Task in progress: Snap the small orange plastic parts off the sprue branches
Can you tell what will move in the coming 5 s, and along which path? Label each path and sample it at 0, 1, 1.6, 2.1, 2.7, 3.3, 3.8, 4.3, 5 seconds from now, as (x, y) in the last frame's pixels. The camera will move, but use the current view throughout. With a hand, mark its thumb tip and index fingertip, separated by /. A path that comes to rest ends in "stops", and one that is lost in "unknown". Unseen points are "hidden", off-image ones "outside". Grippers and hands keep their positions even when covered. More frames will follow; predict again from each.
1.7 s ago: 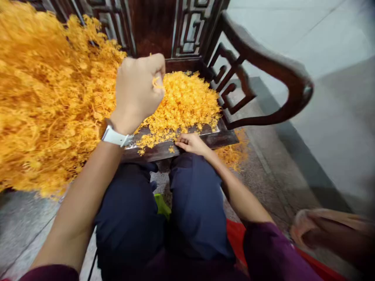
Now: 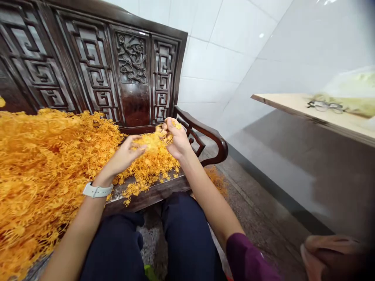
orange plastic sprue branch: (161, 134) (129, 116) (106, 118) (106, 122) (122, 118) (145, 130) (145, 135) (141, 127) (133, 126)
left hand: (150, 151)/(147, 142) (119, 113)/(127, 118) (109, 117)/(101, 120) (98, 121)/(95, 128) (110, 117)/(109, 117) (142, 124)/(141, 131) (142, 126)/(140, 135) (134, 118)/(136, 129) (134, 123)/(128, 128)
right hand: (166, 115)/(167, 121) (137, 136)/(142, 136) (120, 147)/(127, 158) unknown

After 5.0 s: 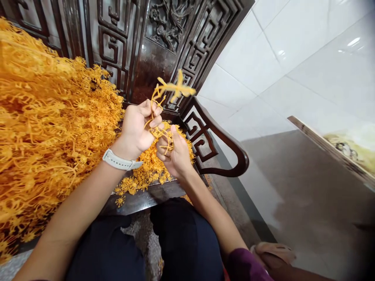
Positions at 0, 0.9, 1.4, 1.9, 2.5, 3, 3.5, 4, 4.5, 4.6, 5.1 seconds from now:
orange plastic sprue branch: (159, 109) (185, 130) (162, 128) (142, 106) (170, 107) (172, 104) (177, 112) (155, 103) (161, 105) (162, 106) (165, 102)
left hand: (161, 105)/(152, 110) (187, 115)/(173, 126) (166, 104)/(155, 116) (148, 101)/(140, 108) (158, 102)/(157, 113) (167, 101)/(170, 110) (187, 116)/(178, 111) (167, 98)/(153, 97) (184, 113)/(171, 109) (184, 114)/(173, 110) (176, 105)/(172, 112)
right hand: (172, 121)/(170, 142) (177, 129)/(170, 139) (184, 123)/(185, 142) (202, 124)/(206, 139) (206, 126)/(194, 123) (197, 125)/(196, 128) (179, 131)/(180, 129) (199, 127)/(195, 134) (177, 133)/(177, 133) (184, 131)/(184, 133) (187, 132)/(186, 132)

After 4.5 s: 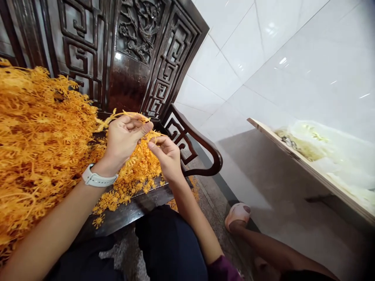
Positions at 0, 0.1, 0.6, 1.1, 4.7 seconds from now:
orange plastic sprue branch: (134, 119) (134, 120) (137, 115) (123, 118) (171, 139)
left hand: (155, 125)/(144, 122) (156, 126)/(146, 123) (149, 118)/(145, 124) (128, 105)/(127, 118) (166, 104)/(166, 117)
right hand: (152, 144)/(153, 144) (158, 142)/(159, 144) (161, 142)/(161, 142) (158, 164)/(156, 143) (179, 191)/(179, 207)

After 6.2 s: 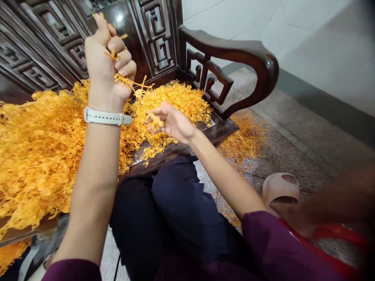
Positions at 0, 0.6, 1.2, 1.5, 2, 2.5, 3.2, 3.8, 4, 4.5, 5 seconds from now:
orange plastic sprue branch: (120, 70) (137, 110) (140, 112) (141, 112) (135, 113) (133, 110) (131, 113) (93, 101) (101, 111) (126, 110) (125, 116)
left hand: (91, 11)/(108, 31) (117, 76)/(122, 90) (116, 79)/(122, 88) (122, 80)/(123, 88) (111, 89)/(113, 96) (104, 80)/(112, 84) (115, 90)/(111, 96) (62, 82)/(61, 87) (73, 82)/(70, 89) (111, 75)/(107, 82) (108, 88)/(104, 96)
right hand: (157, 106)/(149, 115) (165, 139)/(168, 148) (158, 158)/(170, 160) (170, 153)/(168, 162) (163, 145)/(169, 135) (165, 138)/(166, 134) (165, 146)/(167, 150) (179, 158)/(178, 168) (176, 151)/(170, 150) (157, 138)/(157, 141) (160, 149)/(162, 157)

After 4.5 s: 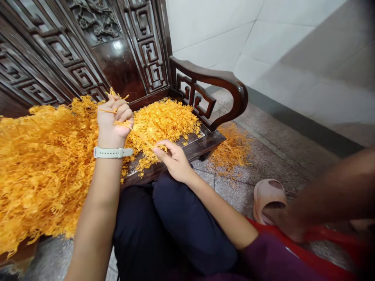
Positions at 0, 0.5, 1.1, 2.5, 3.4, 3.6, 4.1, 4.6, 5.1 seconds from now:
orange plastic sprue branch: (126, 123) (125, 128) (99, 118) (136, 133) (127, 125) (124, 121) (131, 107) (137, 119) (114, 103)
left hand: (114, 93)/(110, 99) (109, 103)/(106, 111) (84, 104)/(85, 110) (115, 100)/(121, 114) (114, 102)/(118, 111) (113, 99)/(118, 112) (133, 101)/(130, 94) (148, 106)/(145, 103) (119, 105)/(120, 106)
right hand: (154, 148)/(154, 151) (157, 157)/(158, 166) (183, 165)/(175, 173) (166, 167)/(169, 175) (147, 101)/(152, 108) (148, 117)/(155, 131) (143, 133)/(146, 138) (158, 136)/(162, 143) (171, 147)/(173, 155)

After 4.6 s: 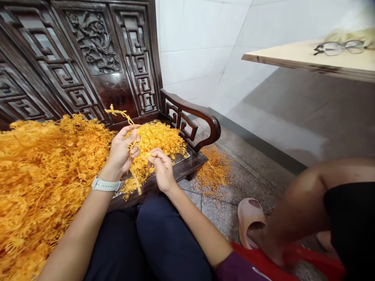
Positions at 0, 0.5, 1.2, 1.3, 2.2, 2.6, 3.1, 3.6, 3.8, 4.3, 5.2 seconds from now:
orange plastic sprue branch: (130, 140) (110, 125) (124, 129) (123, 131) (112, 139) (116, 131) (120, 134) (116, 140) (120, 142) (125, 142) (146, 153)
left hand: (141, 131)/(139, 127) (114, 127)/(115, 128) (136, 130)/(134, 128) (132, 130)/(133, 129) (109, 131)/(112, 132) (130, 134)/(127, 129) (135, 135)/(135, 137) (105, 127)/(115, 126) (101, 129)/(108, 124) (112, 129)/(110, 123) (165, 151)/(148, 134)
right hand: (148, 157)/(151, 163) (159, 169)/(161, 176) (129, 159)/(134, 150) (132, 155)/(132, 154) (145, 154)/(143, 151) (156, 154)/(160, 152) (164, 150)/(168, 145) (150, 145)/(148, 148) (138, 174)/(139, 171) (159, 160)/(157, 165) (149, 157)/(152, 158)

